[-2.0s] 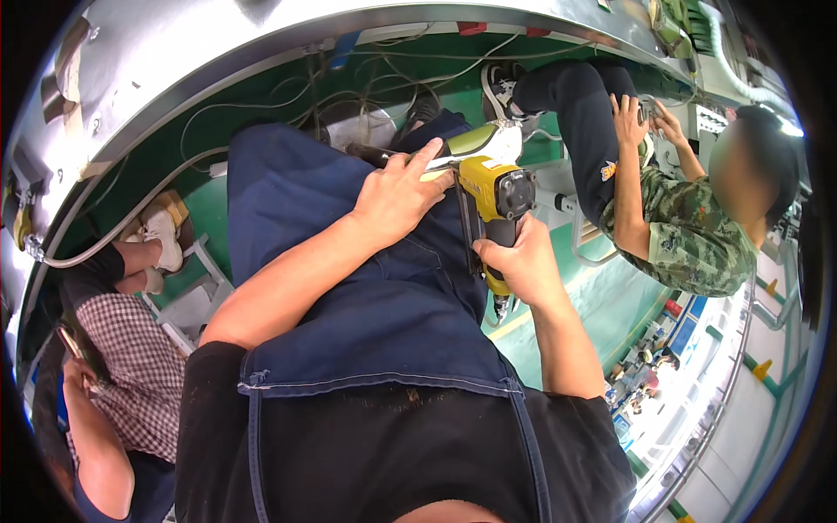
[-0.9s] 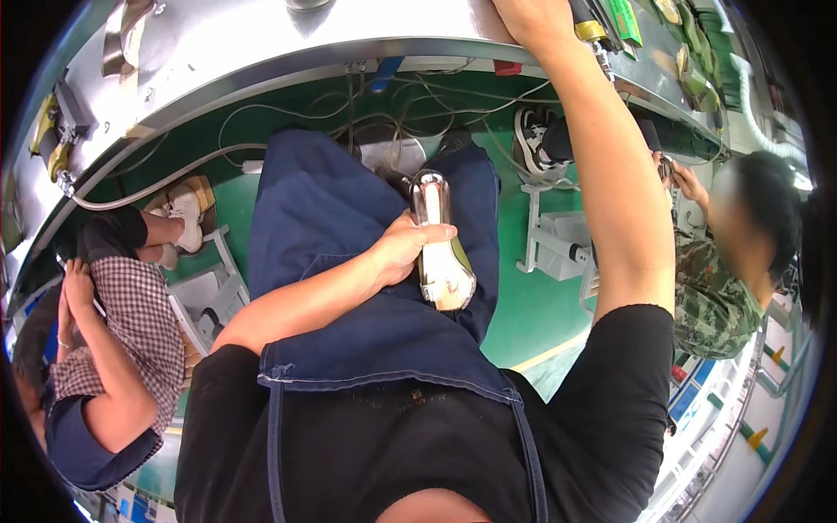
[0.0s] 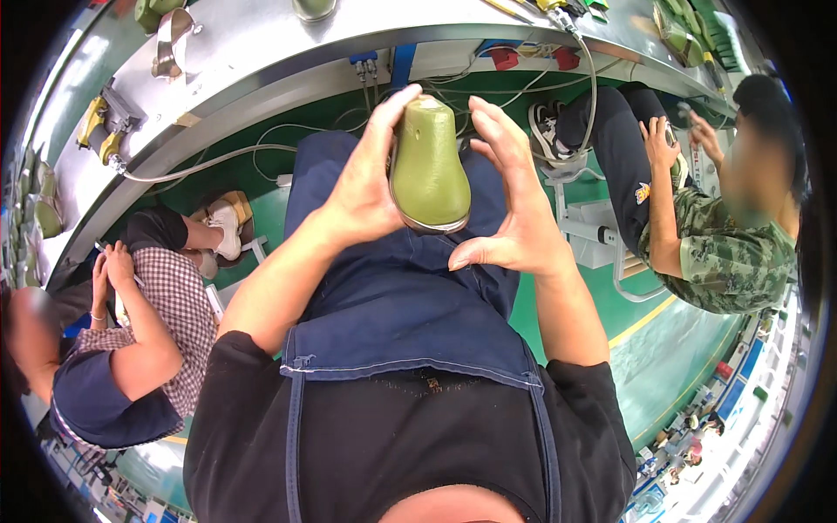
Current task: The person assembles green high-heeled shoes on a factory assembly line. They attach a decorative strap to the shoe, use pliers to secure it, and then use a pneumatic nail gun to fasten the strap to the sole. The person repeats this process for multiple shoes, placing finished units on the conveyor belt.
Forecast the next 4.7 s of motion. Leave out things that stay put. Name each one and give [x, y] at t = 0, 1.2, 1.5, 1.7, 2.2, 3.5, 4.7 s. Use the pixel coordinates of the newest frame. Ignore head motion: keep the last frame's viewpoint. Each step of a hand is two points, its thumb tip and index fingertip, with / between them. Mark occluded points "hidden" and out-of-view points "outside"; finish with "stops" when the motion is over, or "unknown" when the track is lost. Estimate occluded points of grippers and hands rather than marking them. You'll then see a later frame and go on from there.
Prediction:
high-heeled shoe on green last: [429, 167] [452, 251] [455, 258] [457, 259] [447, 247] [384, 200] outside
metallic shoe strap: [171, 46] [171, 46] [171, 46] [171, 46] [171, 46] [171, 46] [186, 30]
left hand: [451, 213]/[418, 87] [434, 301]/[433, 279] [440, 309]/[436, 287] [438, 307]/[438, 288] [433, 293]/[430, 276] [426, 193]/[412, 134] [198, 67]/[192, 59]
right hand: [445, 274]/[472, 117] [443, 322]/[456, 203] [444, 320]/[458, 211] [445, 317]/[460, 212] [435, 304]/[451, 201] [388, 267]/[405, 155] outside

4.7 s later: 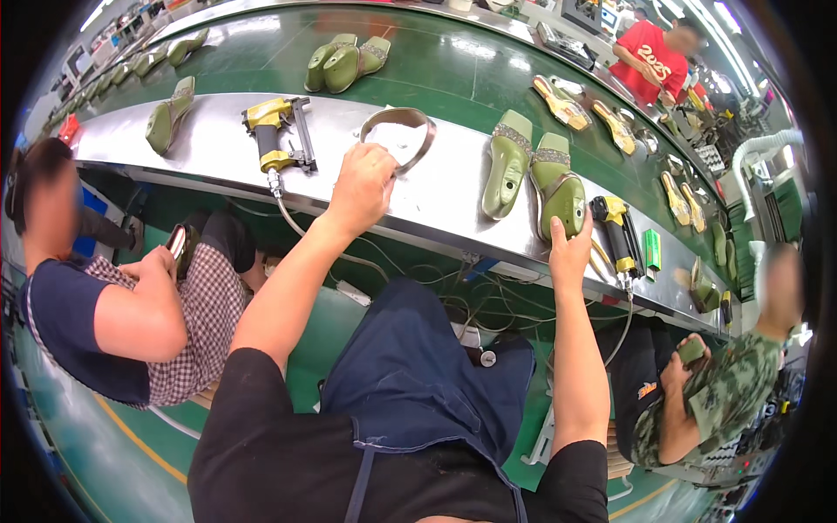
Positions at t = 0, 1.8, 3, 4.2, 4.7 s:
high-heeled shoe on green last: [506, 165] [504, 166] [465, 388] stops
metallic shoe strap: [399, 136] hidden [495, 349] [506, 338] [507, 341]
left hand: [390, 177]/[393, 169] [481, 161]/[518, 142] [495, 384]/[484, 369] [504, 343]/[506, 333] [501, 346]/[507, 335]
right hand: [557, 219]/[584, 207] [485, 208]/[524, 186] [505, 352]/[501, 356] [514, 347]/[515, 339] [514, 351]/[516, 343]

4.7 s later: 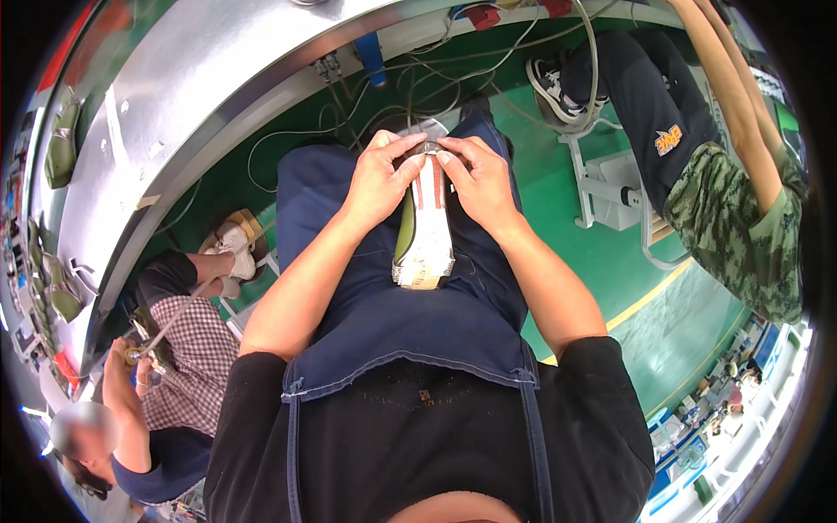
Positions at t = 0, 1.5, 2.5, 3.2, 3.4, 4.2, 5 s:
yellow-handled pliers: outside outside outside outside outside [480, 229] [475, 227]
metallic shoe strap: [428, 148] [423, 141] [418, 153] [431, 164] [430, 169] stops
left hand: [421, 162]/[422, 140] [416, 146]/[413, 129] [439, 227]/[430, 199] [440, 236]/[435, 213] [440, 244]/[437, 221] [441, 239]/[440, 222] [439, 236]/[440, 219]
right hand: [443, 157]/[442, 143] [426, 145]/[436, 145] [409, 205]/[409, 207] [448, 131]/[462, 122] outside [510, 244]/[510, 231] [506, 244]/[505, 235]

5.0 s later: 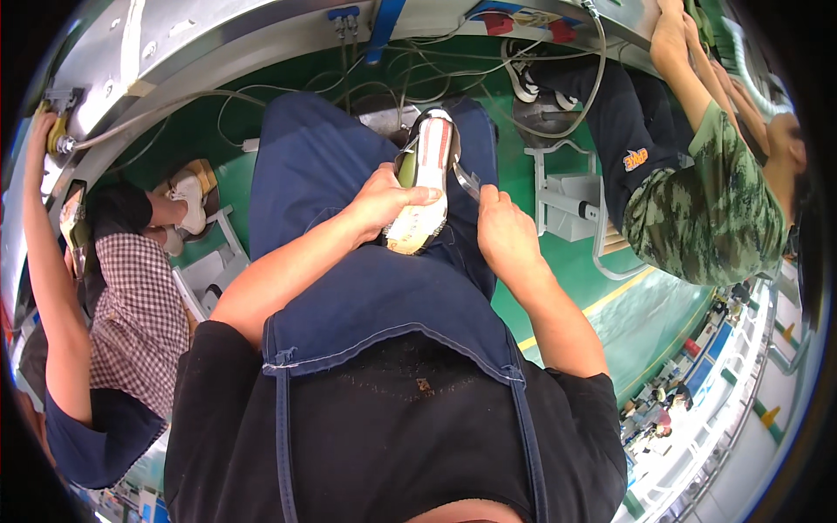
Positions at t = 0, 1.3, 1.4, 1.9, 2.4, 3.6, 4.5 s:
high-heeled shoe on green last: [422, 183] [414, 182] [411, 182] [411, 190] [410, 217] [408, 226] [409, 223]
yellow-handled pliers: [473, 188] [476, 213] [478, 207] [467, 170] [450, 194] [434, 224] [438, 224]
metallic shoe strap: [432, 135] [424, 126] [422, 127] [421, 131] [419, 158] [419, 168] [425, 170]
left hand: [435, 193]/[432, 182] [444, 158]/[418, 178] [438, 160]/[416, 178] [434, 168]/[410, 183] [428, 201]/[411, 208] [413, 209]/[400, 169] [411, 160]/[427, 144]
right hand: [492, 213]/[491, 205] [463, 210]/[474, 197] [464, 210]/[474, 195] [475, 197]/[474, 138] [453, 221]/[443, 177] [452, 238]/[459, 224] [465, 234]/[466, 226]

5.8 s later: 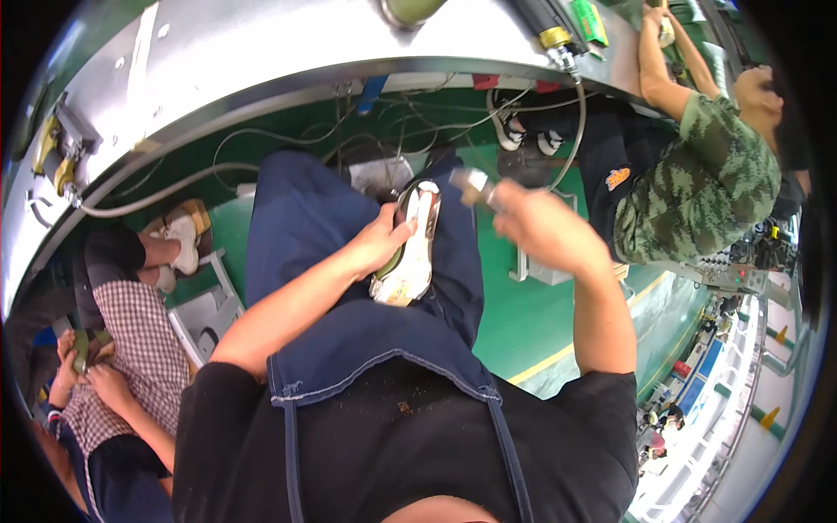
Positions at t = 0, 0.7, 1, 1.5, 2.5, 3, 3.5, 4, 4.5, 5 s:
yellow and black pneumatic nail gun: [545, 22] [535, 14] [529, 167] [482, 253] [470, 219] [580, 28] [548, 15] [561, 33] hidden hidden
high-heeled shoe on green last: [408, 246] [409, 239] [409, 242] [409, 249] [411, 245] [417, 238] [413, 234] [426, 211] [440, 214] [448, 230]
yellow-handled pliers: [484, 192] hidden hidden hidden hidden hidden hidden [530, 41] stops
left hand: [414, 222]/[403, 213] [415, 219]/[401, 201] [416, 221]/[404, 204] [418, 227]/[406, 209] [431, 239]/[410, 208] [434, 246]/[411, 210] [437, 231]/[434, 224] [438, 246]/[414, 169] [442, 225]/[437, 123] [437, 285]/[437, 172]
right hand: [507, 222]/[505, 206] [527, 22]/[540, 14] [525, 208]/[521, 185] [499, 289]/[494, 268] [495, 250]/[489, 232] [569, 45]/[583, 27] outside [501, 120]/[501, 102] [459, 294]/[491, 276] [485, 294]/[484, 180]

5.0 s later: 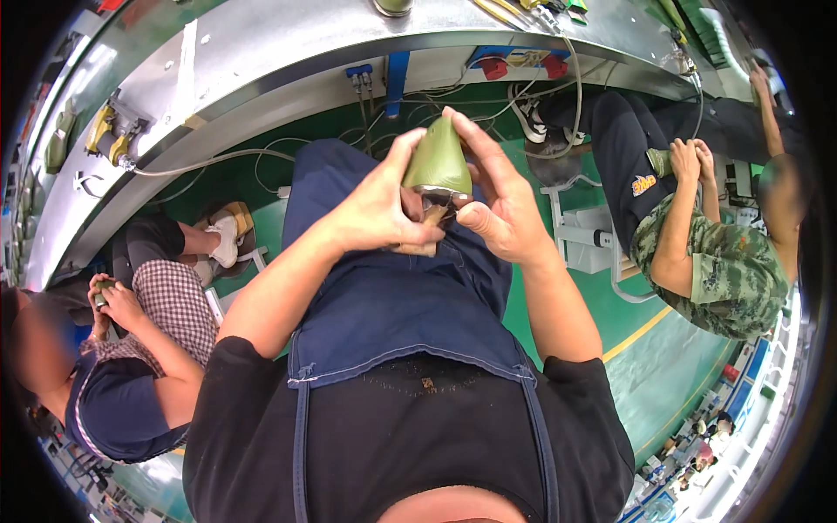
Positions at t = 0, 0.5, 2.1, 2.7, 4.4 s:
high-heeled shoe on green last: [391, 7] hidden hidden hidden outside
high-heeled shoe on green last: [435, 177] [444, 200] [431, 219] [436, 217] outside
left hand: [437, 235]/[432, 137] [448, 250]/[436, 155] [431, 219]/[436, 180] [452, 251]/[432, 178] outside
right hand: [462, 217]/[457, 124] [427, 239]/[445, 146] [449, 202]/[435, 155] [485, 179]/[439, 146] outside

